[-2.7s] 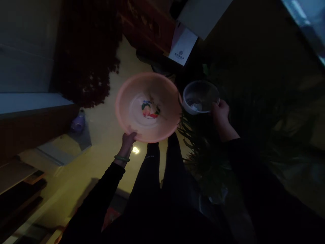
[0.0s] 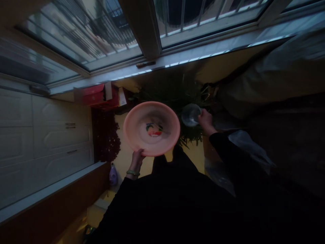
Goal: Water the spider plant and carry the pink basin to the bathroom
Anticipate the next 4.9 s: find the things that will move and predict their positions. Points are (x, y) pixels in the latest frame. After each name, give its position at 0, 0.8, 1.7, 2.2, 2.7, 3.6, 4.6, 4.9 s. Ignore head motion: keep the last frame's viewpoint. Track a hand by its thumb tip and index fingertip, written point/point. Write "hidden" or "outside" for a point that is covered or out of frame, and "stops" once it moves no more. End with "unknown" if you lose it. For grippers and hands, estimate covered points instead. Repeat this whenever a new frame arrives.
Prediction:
clear plastic bowl: (191, 115) (184, 111) (182, 110) (182, 110) (182, 111) (183, 111) stops
right hand: (201, 117)/(202, 115) (189, 107)/(189, 107) (187, 114)/(186, 109) (184, 115)/(184, 113) (184, 116)/(185, 115) (183, 115)/(184, 113) (178, 112)/(180, 111) (185, 111)/(189, 111)

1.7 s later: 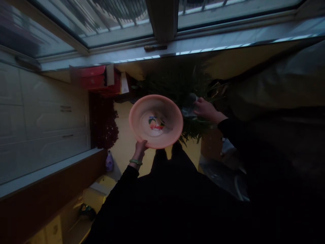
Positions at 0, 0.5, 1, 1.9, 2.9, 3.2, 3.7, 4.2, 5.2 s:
clear plastic bowl: (189, 106) (188, 105) (189, 106) (190, 107) (191, 107) (192, 105) (210, 119) (200, 149) (190, 82)
left hand: (147, 141)/(145, 139) (147, 140)/(146, 138) (147, 141)/(146, 138) (148, 141)/(146, 139) (148, 140)/(146, 138) (148, 140)/(146, 138) (144, 137)/(143, 135) (139, 131)/(138, 129) (139, 130)/(137, 128)
right hand: (194, 110)/(192, 105) (190, 111)/(191, 108) (190, 112)/(191, 111) (189, 111)/(190, 109) (183, 107)/(185, 106) (192, 108)/(196, 108) (217, 132)/(222, 128) (189, 155)/(192, 158) (185, 98)/(191, 100)

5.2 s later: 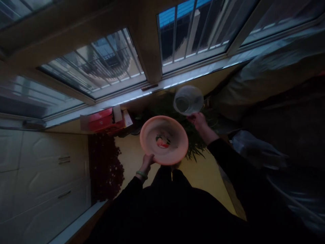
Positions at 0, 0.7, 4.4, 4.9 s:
clear plastic bowl: (188, 100) (174, 78) (173, 71) (173, 71)
left hand: (155, 154)/(152, 153) (154, 156)/(151, 156) (190, 136)/(189, 131) (203, 143)/(201, 136)
right hand: (189, 112)/(194, 113) (176, 85)/(175, 83) unknown

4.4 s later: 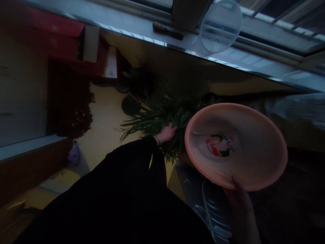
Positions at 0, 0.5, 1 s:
left hand: (173, 132)/(176, 126) (180, 145)/(184, 136) (179, 103)/(175, 104)

